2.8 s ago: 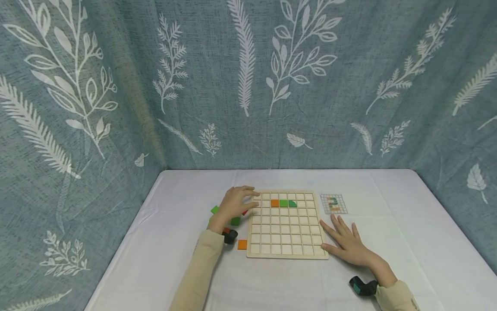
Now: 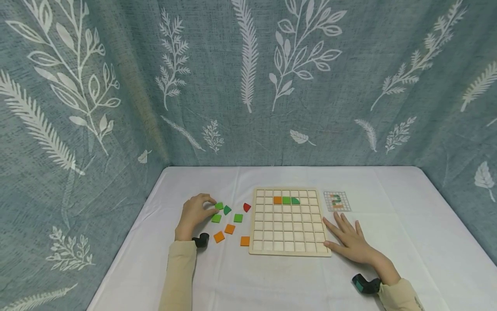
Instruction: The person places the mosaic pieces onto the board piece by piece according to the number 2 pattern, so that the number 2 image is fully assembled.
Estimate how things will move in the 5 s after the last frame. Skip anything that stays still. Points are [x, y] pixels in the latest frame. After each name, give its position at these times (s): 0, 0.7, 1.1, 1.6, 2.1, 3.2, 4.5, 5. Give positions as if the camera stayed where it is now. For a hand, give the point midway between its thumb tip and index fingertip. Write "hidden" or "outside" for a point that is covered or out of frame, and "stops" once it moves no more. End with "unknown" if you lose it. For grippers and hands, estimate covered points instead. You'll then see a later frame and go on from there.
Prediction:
light green square tile: [219, 206] [227, 202] [233, 203] [243, 202] [251, 201] [277, 202] [295, 208] [295, 208]
left hand: [209, 205] [216, 201] [223, 202] [233, 202] [241, 200] [265, 201] [284, 206] [284, 207]

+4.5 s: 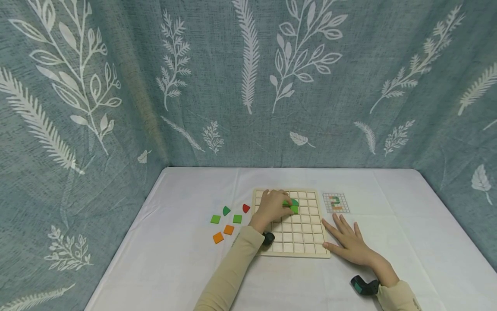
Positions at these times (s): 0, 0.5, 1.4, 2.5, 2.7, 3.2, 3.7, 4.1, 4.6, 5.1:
left hand: [283, 208] [283, 208] [283, 209] [275, 204] [271, 203] [263, 203] [253, 204] [243, 203] [232, 203] [224, 205]

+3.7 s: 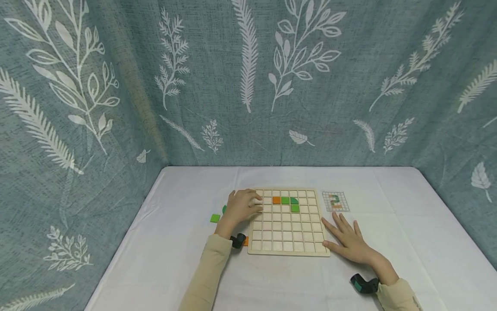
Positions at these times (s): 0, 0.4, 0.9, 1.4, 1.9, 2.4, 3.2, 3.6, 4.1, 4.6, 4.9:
dark green quarter-circle tile: [224, 209] [224, 209] [224, 209] [224, 209] [224, 207] [224, 206] [231, 204] [236, 204] [248, 205] [259, 204] [265, 204]
left hand: [253, 202] [243, 202] [232, 202] [223, 204] [219, 205] [218, 205] [225, 202] [231, 203] [242, 204] [253, 203] [259, 203]

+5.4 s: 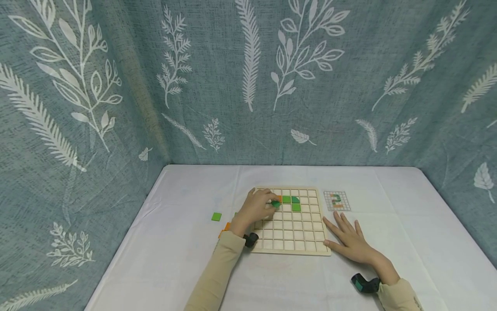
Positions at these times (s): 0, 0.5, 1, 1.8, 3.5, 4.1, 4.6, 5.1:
dark green quarter-circle tile: [276, 204] [285, 206] [290, 208] [291, 209] [295, 212] [296, 214] stops
left hand: [268, 202] [275, 205] [279, 206] [280, 207] [286, 209] [288, 212] stops

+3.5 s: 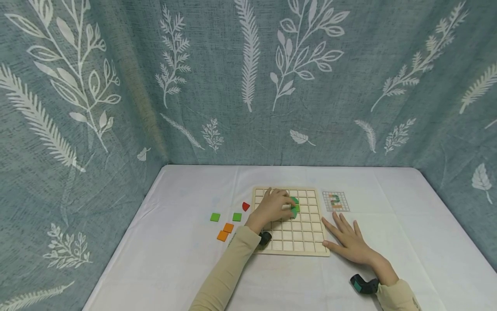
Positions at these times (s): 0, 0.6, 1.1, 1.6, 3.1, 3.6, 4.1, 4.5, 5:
left hand: [285, 210] [287, 213] [287, 214] [286, 214] [262, 206] [248, 205] [236, 209] [229, 214] [226, 215]

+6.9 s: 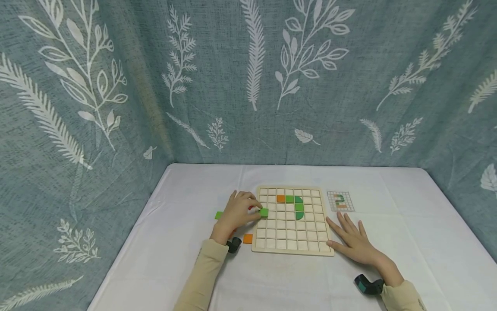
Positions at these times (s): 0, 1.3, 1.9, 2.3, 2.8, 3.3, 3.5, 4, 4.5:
light green square tile: [264, 212] [290, 215] stops
left hand: [252, 210] [276, 212] [278, 213] [277, 213] [269, 209] [258, 208] [253, 206] [244, 205] [241, 203]

